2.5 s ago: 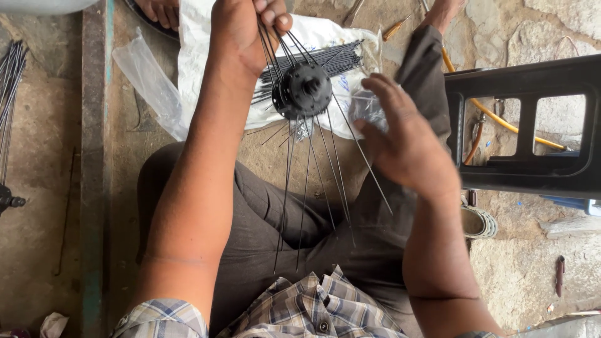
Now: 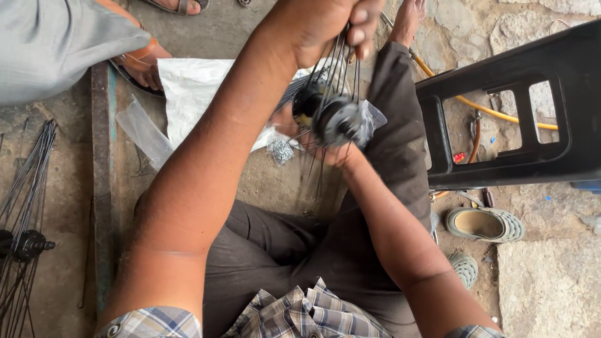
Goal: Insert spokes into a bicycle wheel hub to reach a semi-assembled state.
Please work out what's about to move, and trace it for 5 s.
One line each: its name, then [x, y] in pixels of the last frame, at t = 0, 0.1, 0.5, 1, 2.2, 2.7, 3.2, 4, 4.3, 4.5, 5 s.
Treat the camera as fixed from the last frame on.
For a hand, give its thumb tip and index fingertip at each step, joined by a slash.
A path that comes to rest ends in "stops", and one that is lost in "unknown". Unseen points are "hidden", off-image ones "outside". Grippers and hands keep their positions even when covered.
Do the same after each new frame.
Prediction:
black bicycle hub with spokes: [329, 116] [321, 116] [301, 113] [271, 110] [255, 114] [262, 116] [255, 110] [270, 110] [270, 108] stops
single black spoke: hidden hidden hidden hidden hidden hidden hidden [307, 144] [321, 156] [325, 147] [322, 148]
right hand: [307, 121]/[290, 143] [321, 109]/[293, 147] [307, 151]/[299, 170] [355, 103]/[343, 110] [307, 108]/[305, 113] [306, 103]/[308, 111] [312, 99]/[307, 104] [310, 146]/[310, 144] [308, 150]/[309, 148] [314, 146]/[317, 143] [316, 147]/[319, 144]

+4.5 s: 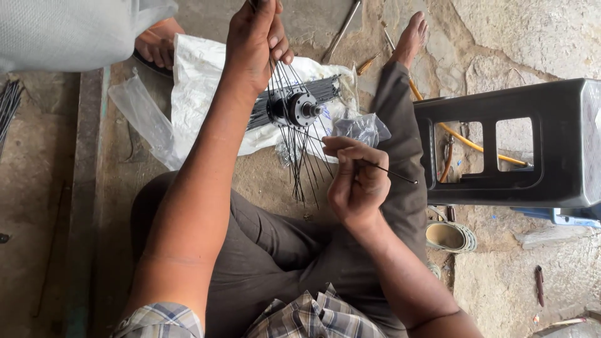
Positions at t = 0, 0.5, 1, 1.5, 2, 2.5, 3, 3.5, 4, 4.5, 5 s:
black bicycle hub with spokes: [293, 109] [295, 110] [297, 114] [342, 165] [328, 128] [325, 127] [393, 143] [373, 193] [359, 188] [372, 185] [371, 172]
left hand: outside/[276, 17] [267, 2]/[278, 20] [273, 2]/[285, 22] [366, 31]/[372, 71] outside/[330, 19] [221, 17]/[231, 34] [232, 36]/[229, 35] [408, 188]/[391, 171] [411, 166]/[398, 157] [419, 155]/[415, 142] [405, 100]/[403, 89]
right hand: [343, 154]/[349, 151] [345, 155]/[350, 152] [338, 143]/[345, 110] [340, 121]/[315, 132] [350, 193]/[313, 200] [416, 172]/[418, 164] [479, 116]/[492, 115] [417, 137]/[444, 132] [498, 108]/[530, 63] [313, 147]/[306, 140] [300, 146]/[290, 137]

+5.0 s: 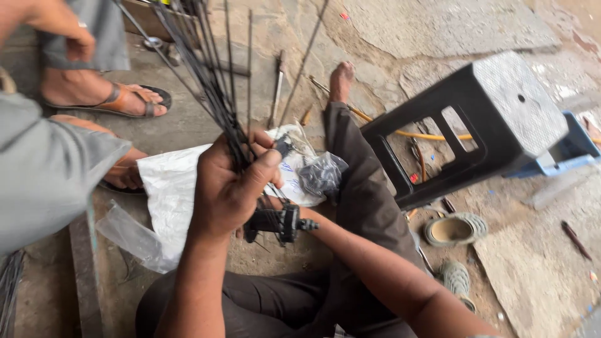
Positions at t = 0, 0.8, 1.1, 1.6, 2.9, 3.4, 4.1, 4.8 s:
black bicycle hub with spokes: [274, 223] [284, 204] [255, 228] [229, 235] [231, 221] [233, 215] stops
small bunch of black spokes: hidden hidden hidden hidden [333, 131] [335, 191] [320, 194] [273, 260]
left hand: [271, 155]/[271, 146] [203, 130]/[222, 148] [178, 149]/[206, 166] [142, 156]/[175, 173] [139, 148]/[170, 165] [133, 147]/[166, 162] [129, 149]/[162, 163] [126, 149]/[160, 162]
right hand: [260, 204]/[251, 200] [327, 247]/[336, 254] [320, 301]/[327, 304] [259, 164]/[264, 172] [326, 128]/[327, 128] [332, 190]/[340, 180] [314, 194]/[320, 186] [258, 230]/[231, 185]

